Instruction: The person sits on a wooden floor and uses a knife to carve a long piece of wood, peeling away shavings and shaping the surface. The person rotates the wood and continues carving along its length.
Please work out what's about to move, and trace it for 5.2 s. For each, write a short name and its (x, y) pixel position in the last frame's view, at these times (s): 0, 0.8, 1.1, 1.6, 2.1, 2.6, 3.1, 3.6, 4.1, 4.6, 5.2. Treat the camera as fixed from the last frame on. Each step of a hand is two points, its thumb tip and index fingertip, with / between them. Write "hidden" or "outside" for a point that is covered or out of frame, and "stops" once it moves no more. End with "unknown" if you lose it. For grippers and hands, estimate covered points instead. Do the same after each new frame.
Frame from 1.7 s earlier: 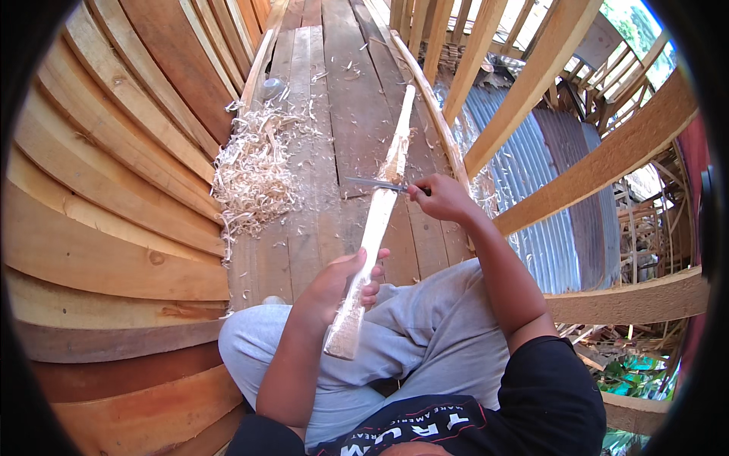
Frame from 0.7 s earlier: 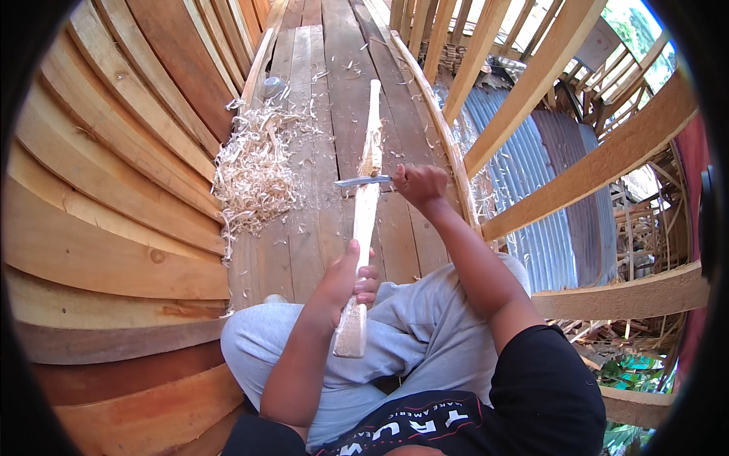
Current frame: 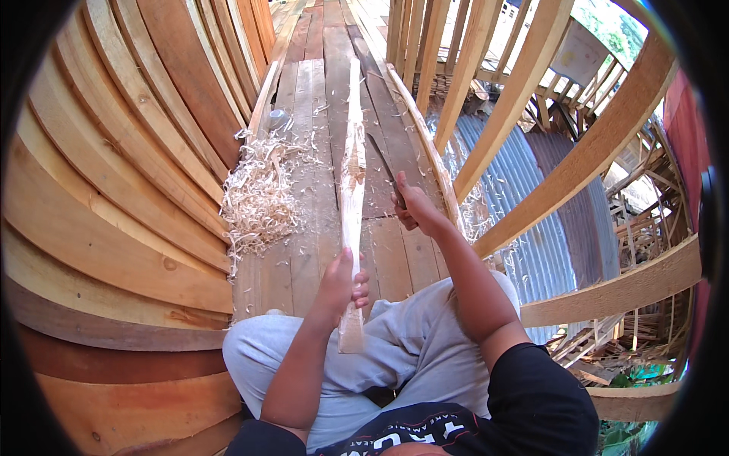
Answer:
long pale piece of wood: (352, 205) (368, 208) (366, 213) (363, 220) (363, 226) (361, 217) (360, 218) (365, 220) (362, 224) (363, 224) (368, 229)
carving knife: (390, 178) (383, 172) (375, 174) (370, 185) (380, 204) (375, 194) (371, 189) (371, 193) (394, 204) (471, 142) (373, 192)
left hand: (347, 247)/(363, 261) (357, 250)/(371, 264) (358, 252)/(370, 265) (355, 256)/(366, 270) (355, 260)/(361, 276) (356, 259)/(361, 271) (354, 258)/(359, 271) (357, 259)/(361, 273) (355, 261)/(358, 276) (356, 257)/(363, 270) (361, 251)/(366, 269)
right hand: (400, 174)/(399, 205) (395, 179)/(391, 200) (384, 183)/(392, 204) (378, 188)/(386, 220) (377, 196)/(401, 217) (369, 202)/(389, 220) (382, 189)/(386, 212) (377, 194)/(381, 220) (388, 200)/(399, 211) (470, 154)/(459, 159) (385, 200)/(385, 211)

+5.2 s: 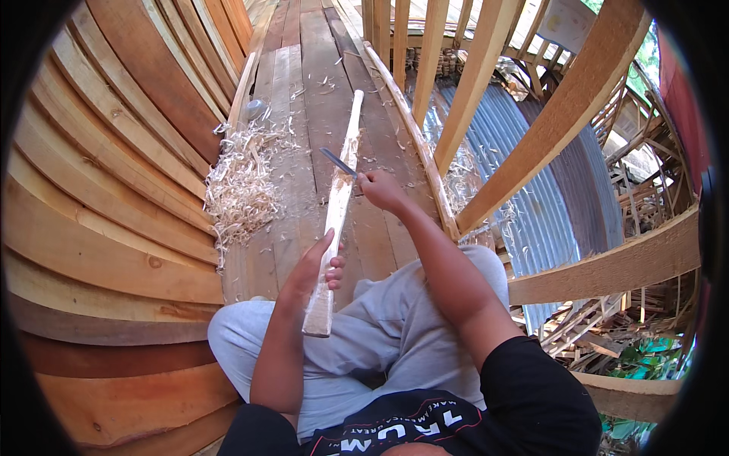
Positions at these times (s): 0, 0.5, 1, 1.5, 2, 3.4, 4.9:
long pale piece of wood: (337, 207) (335, 209) (327, 212) (315, 207) (319, 202) (316, 194) (311, 210)
carving knife: (347, 170) (348, 171) (348, 191) (328, 198) (332, 225) (323, 210) (316, 222)
left hand: (331, 231)/(340, 248) (318, 223)/(339, 238) (313, 230)/(339, 234) (299, 237)/(321, 242) (310, 235)/(330, 248) (311, 237)/(328, 249) (310, 249)/(331, 262)
right hand: (361, 176)/(363, 188) (356, 185)/(358, 195) (359, 203)/(366, 205) (345, 203)/(358, 221) (344, 216)/(357, 222) (342, 192)/(353, 211) (333, 195)/(347, 211)

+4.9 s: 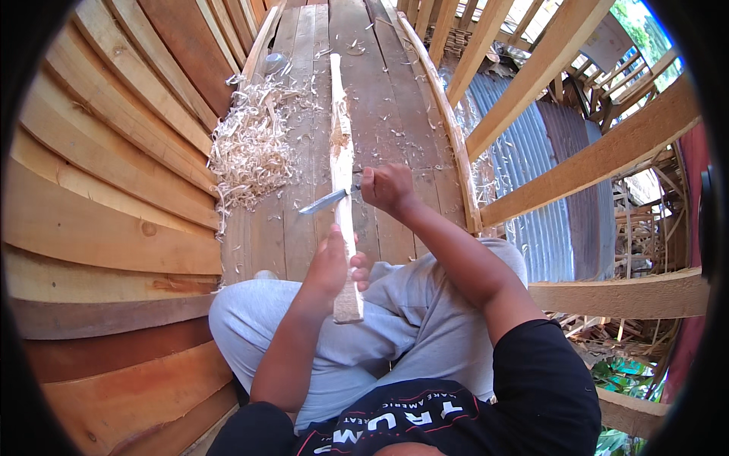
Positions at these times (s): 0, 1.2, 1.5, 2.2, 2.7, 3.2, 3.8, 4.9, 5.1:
long pale piece of wood: (342, 182) (339, 177) (339, 173) (348, 165) (324, 172) (344, 169) (352, 177) stops
carving knife: (339, 195) (342, 186) (343, 179) (349, 173) (348, 154) (352, 161) stops
left hand: (336, 227)/(357, 243) (332, 222)/(354, 241) (329, 218)/(351, 237) (335, 215)/(355, 236) (315, 207)/(337, 225) (334, 215)/(350, 234) stops
right hand: (364, 168)/(374, 187) (372, 166)/(377, 184) (372, 163)/(378, 182) (376, 149)/(383, 169) (364, 164)/(360, 171) (355, 178)/(368, 178) (362, 168)/(382, 208) (359, 180)/(375, 193) (360, 181)/(369, 181)

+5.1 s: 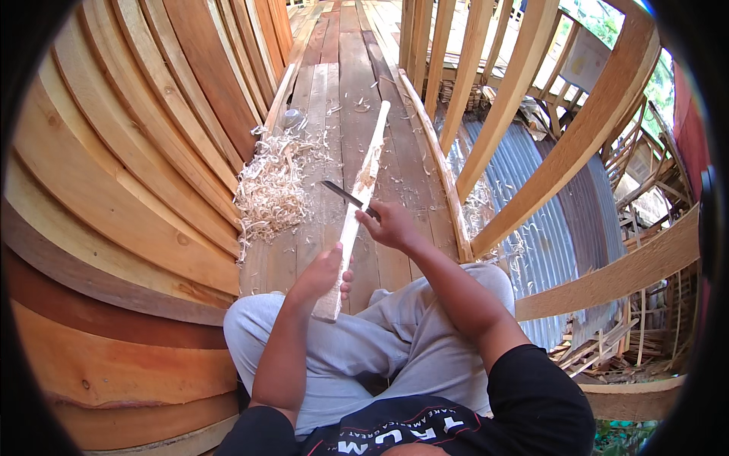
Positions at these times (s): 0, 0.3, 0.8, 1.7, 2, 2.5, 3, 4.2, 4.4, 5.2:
long pale piece of wood: (355, 210) (353, 212) (355, 215) (357, 214) (361, 203) (366, 203) (365, 212) (374, 201) (380, 197) (363, 211)
carving knife: (355, 202) (353, 203) (356, 211) (364, 223) (373, 219) (368, 196) (364, 206) (381, 215) (382, 209) (363, 196)
left hand: (341, 242)/(351, 262) (340, 243)/(352, 262) (340, 246)/(350, 266) (342, 247)/(351, 268) (338, 248)/(340, 271) (354, 244)/(360, 263) (362, 251)/(361, 268) (365, 257)/(358, 270) (356, 262)/(349, 274) (364, 246)/(367, 258)
right hand: (359, 214)/(368, 216) (359, 213)/(373, 228) (366, 206)/(371, 237) (364, 211)/(382, 233) (370, 205)/(389, 231) (371, 206)/(376, 221) (370, 209)/(383, 233) (380, 205)/(398, 229) (384, 205)/(403, 233) (369, 207)/(383, 211)

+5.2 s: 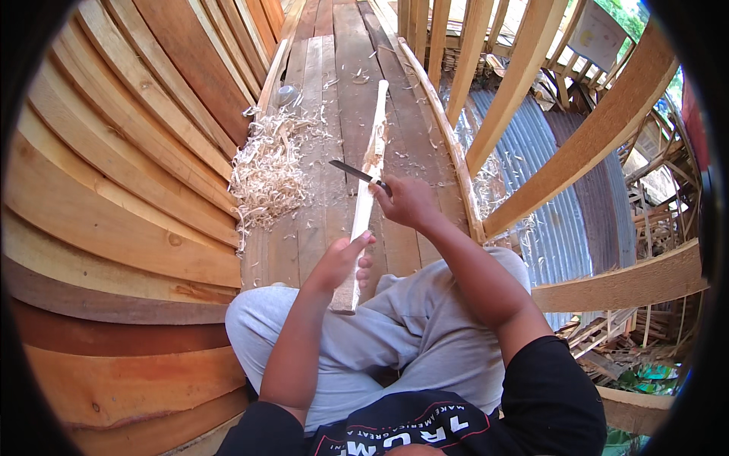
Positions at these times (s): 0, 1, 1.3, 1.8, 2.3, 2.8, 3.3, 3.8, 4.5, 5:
carving knife: (366, 177) (368, 182) (366, 173) (374, 190) (370, 177) (369, 177) (360, 172) (373, 175) (374, 175) (392, 166)
left hand: (368, 234)/(372, 245) (360, 240)/(359, 254) (363, 241)/(363, 252) (359, 248)/(357, 258) (362, 242)/(363, 253) (360, 244)/(360, 254) (359, 245)/(357, 253) (357, 246)/(356, 252) (363, 249)/(362, 260) (361, 245)/(361, 258)
right hand: (373, 189)/(388, 191) (364, 194)/(388, 204) (372, 179)/(388, 202) (376, 182)/(398, 206) (374, 189)/(396, 194) (373, 176)/(391, 213) (369, 178)/(385, 200) (375, 171)/(387, 193) (380, 172)/(400, 191) (403, 161)/(422, 188)

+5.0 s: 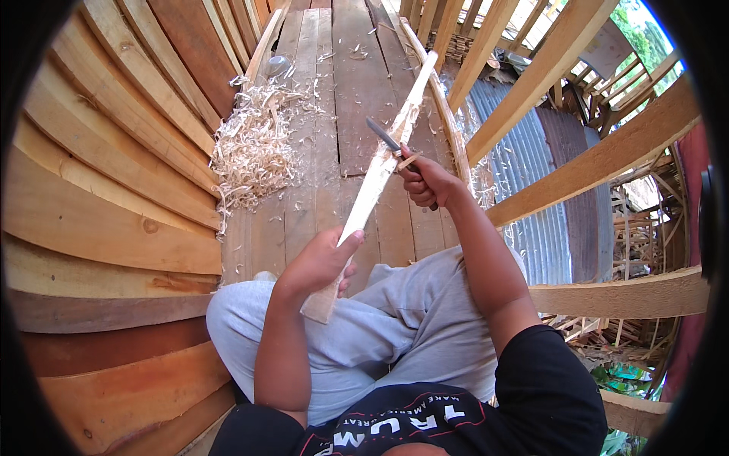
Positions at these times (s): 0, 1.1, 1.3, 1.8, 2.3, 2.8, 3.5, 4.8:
long pale piece of wood: (372, 186) (367, 187) (366, 187) (366, 184) (369, 182) (360, 182) (361, 176) (365, 177)
carving knife: (395, 149) (383, 145) (381, 148) (386, 152) (388, 155) (370, 159) (453, 132) (447, 125)
right hand: (407, 145)/(425, 176) (400, 155)/(407, 166) (391, 157)/(402, 172) (393, 146)/(411, 175) (382, 155)/(398, 169) (376, 159)/(397, 188) (446, 132)/(437, 135) (459, 144)/(451, 146)

